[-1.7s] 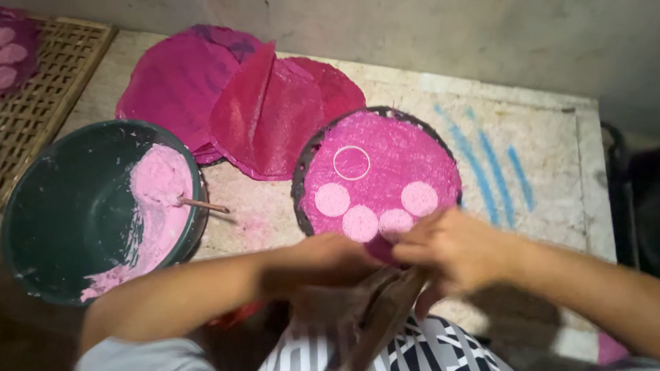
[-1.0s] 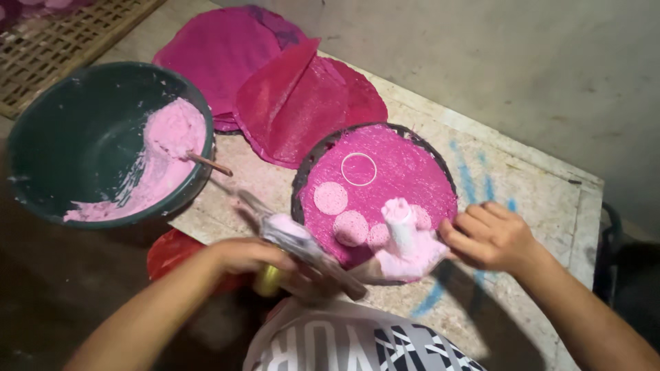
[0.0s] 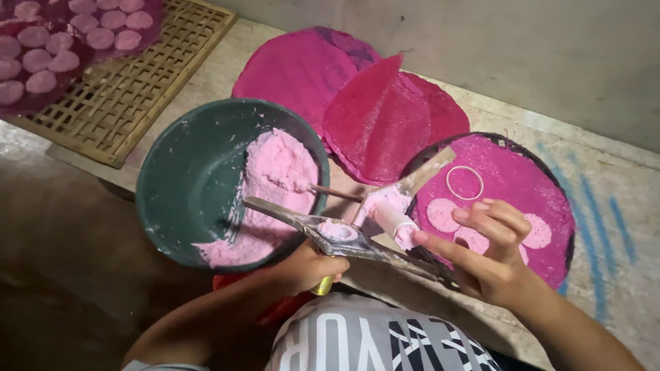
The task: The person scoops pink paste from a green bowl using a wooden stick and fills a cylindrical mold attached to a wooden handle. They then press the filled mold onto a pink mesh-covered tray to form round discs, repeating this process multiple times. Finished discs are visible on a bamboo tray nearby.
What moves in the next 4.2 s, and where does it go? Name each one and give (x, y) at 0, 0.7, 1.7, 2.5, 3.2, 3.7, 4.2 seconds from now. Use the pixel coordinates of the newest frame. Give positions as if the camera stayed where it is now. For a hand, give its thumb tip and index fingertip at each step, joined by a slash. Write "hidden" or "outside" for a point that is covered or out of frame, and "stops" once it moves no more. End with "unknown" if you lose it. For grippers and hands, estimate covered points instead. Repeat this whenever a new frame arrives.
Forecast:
wooden paste press with brass cylinder: (356, 229) (185, 250) (182, 247) (236, 212) (186, 185) (193, 180) (233, 193)
wooden scooping stick: (332, 192) (308, 181) (274, 220) (306, 213) (257, 162) (280, 182) (299, 186)
left hand: (344, 267)/(347, 259) (209, 255)/(211, 253) (209, 245)/(203, 236) (257, 220)/(245, 190) (207, 190)/(188, 168) (218, 188)/(195, 165) (239, 197)/(214, 164)
right hand: (447, 238)/(419, 240) (320, 181)/(327, 180) (281, 236)/(281, 232) (306, 229)/(281, 209) (276, 201)/(258, 176) (294, 204)/(286, 188) (294, 199)/(287, 193)

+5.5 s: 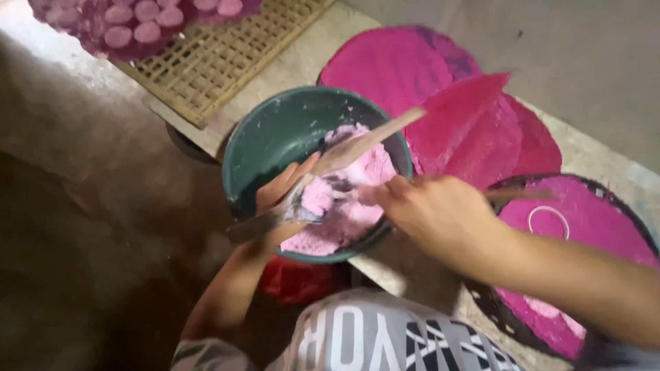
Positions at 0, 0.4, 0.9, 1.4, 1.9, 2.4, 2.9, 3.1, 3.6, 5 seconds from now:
wooden paste press with brass cylinder: (315, 185) (299, 168) (280, 149) (250, 120) (492, 231) (568, 302) (628, 301) outside outside (596, 283)
wooden scooping stick: (376, 195) (393, 197) (343, 207) (348, 202) (336, 184) stops
round black tray covered with pink mesh: (567, 263) (567, 263) (567, 263) (567, 263) (567, 263) (567, 263) (558, 251) (543, 250) (547, 256) (563, 252)
left hand: (323, 188)/(311, 155) (303, 180)/(292, 150) (295, 161)/(281, 129) (269, 137)/(258, 126) (452, 256)/(474, 239) (566, 337)/(575, 318) (546, 202)/(549, 169) (493, 197)/(492, 181) (474, 262)/(469, 237) (551, 214)/(567, 205)
right hand: (404, 206)/(378, 186) (403, 215)/(387, 198) (374, 219)/(360, 204) (371, 220)/(362, 210) (623, 212)/(591, 135) (591, 332)/(641, 299) (582, 360)/(588, 322) (592, 362)/(615, 342) (606, 351)/(633, 326) (653, 346)/(578, 326)

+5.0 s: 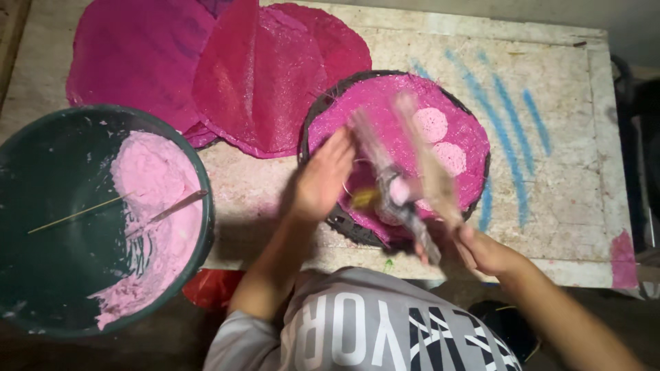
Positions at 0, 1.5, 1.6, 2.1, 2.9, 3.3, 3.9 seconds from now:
wooden paste press with brass cylinder: (412, 188) (363, 144) (360, 145) (369, 143) (416, 133) (474, 169) (515, 194)
left hand: (331, 158)/(354, 132) (283, 102)/(298, 100) (284, 102)/(296, 101) (299, 99)/(312, 95) (350, 187)/(340, 146) (360, 212)/(373, 200) (354, 199)/(361, 194)
right hand: (460, 227)/(418, 230) (395, 158)/(406, 182) (390, 162)/(402, 189) (403, 156)/(421, 191) (442, 165)/(429, 170) (495, 213)/(451, 191) (533, 241)/(479, 215)

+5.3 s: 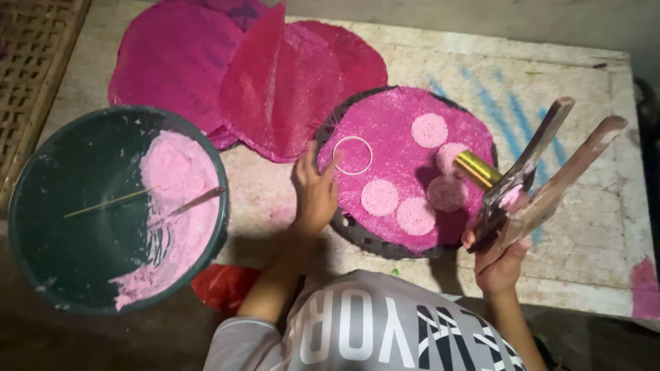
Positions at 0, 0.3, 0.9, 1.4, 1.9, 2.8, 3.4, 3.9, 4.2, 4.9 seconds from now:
wooden paste press with brass cylinder: (518, 198) (488, 185) (368, 157) (348, 160) (338, 149) (362, 137) (428, 153) (475, 180) (479, 185) (485, 188)
white plastic ring: (353, 156) (352, 167) (345, 175) stops
left hand: (336, 183)/(335, 158) (347, 190)/(349, 183) (278, 117)/(304, 125) (274, 131)/(290, 140) (264, 111)/(283, 123) (293, 102)/(317, 106) (339, 198)/(349, 185) (352, 199)/(357, 191) (350, 188)/(352, 186) (329, 202)/(341, 198)
right hand: (535, 243)/(491, 211) (510, 230)/(463, 207) (397, 156)/(415, 193) (373, 158)/(402, 185) (365, 155)/(380, 171) (392, 144)/(404, 168) (451, 177)/(421, 194) (492, 207)/(452, 206) (496, 213)/(456, 215) (500, 217)/(456, 219)

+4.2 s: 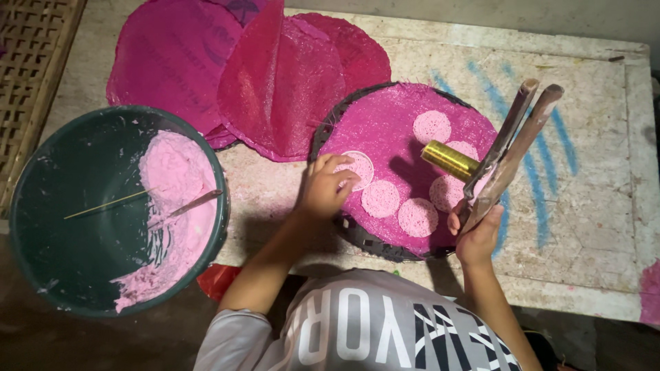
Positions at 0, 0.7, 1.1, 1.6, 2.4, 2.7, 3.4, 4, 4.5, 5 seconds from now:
wooden paste press with brass cylinder: (487, 177) (493, 180) (487, 183) (494, 174) (421, 180) (423, 181) (419, 182) (429, 174) (432, 174) (439, 174)
white plastic ring: (354, 170) (354, 168) (351, 168) (359, 148) (370, 134) stops
left hand: (354, 183)/(356, 180) (333, 197)/(345, 192) (332, 195)/(351, 181) (360, 175)/(352, 117) (420, 238)/(435, 210) (423, 250)/(423, 236) (414, 238)/(423, 223) (385, 219)/(376, 216) (341, 203)/(342, 196) (300, 180)/(306, 161)
right hand: (505, 206)/(463, 208) (508, 210)/(463, 212) (503, 211)/(461, 212) (512, 202)/(461, 216) (441, 206)/(426, 258) (448, 207)/(426, 260) (447, 208)/(420, 259) (456, 203)/(427, 249) (459, 199)/(423, 245) (467, 202)/(428, 241)

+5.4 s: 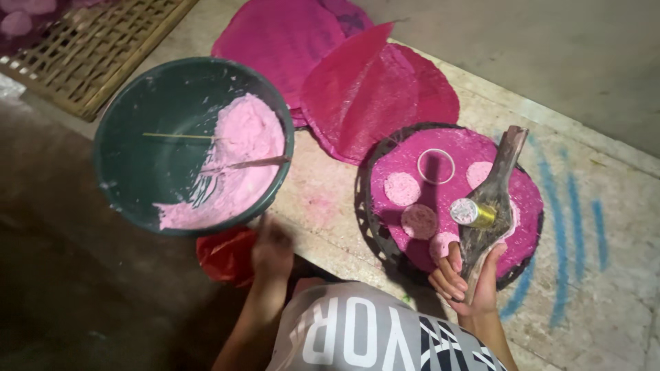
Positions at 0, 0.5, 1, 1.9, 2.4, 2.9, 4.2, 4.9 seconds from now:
wooden paste press with brass cylinder: (488, 214) (423, 199) (382, 320) (425, 225) (419, 225) (400, 168) (312, 181) (83, 228)
left hand: (268, 222)/(271, 222) (206, 242)/(192, 216) (372, 325)/(388, 306) (390, 246)/(407, 246) (393, 255)/(413, 245) (392, 192)/(401, 170) (311, 180)/(297, 167) (150, 222)/(127, 217)
right hand: (506, 243)/(461, 269) (450, 228)/(409, 253) (432, 339)/(445, 284) (510, 215)/(517, 210) (510, 272)/(501, 260) (517, 207)/(518, 191) (408, 187)/(409, 174) (194, 190)/(188, 180)

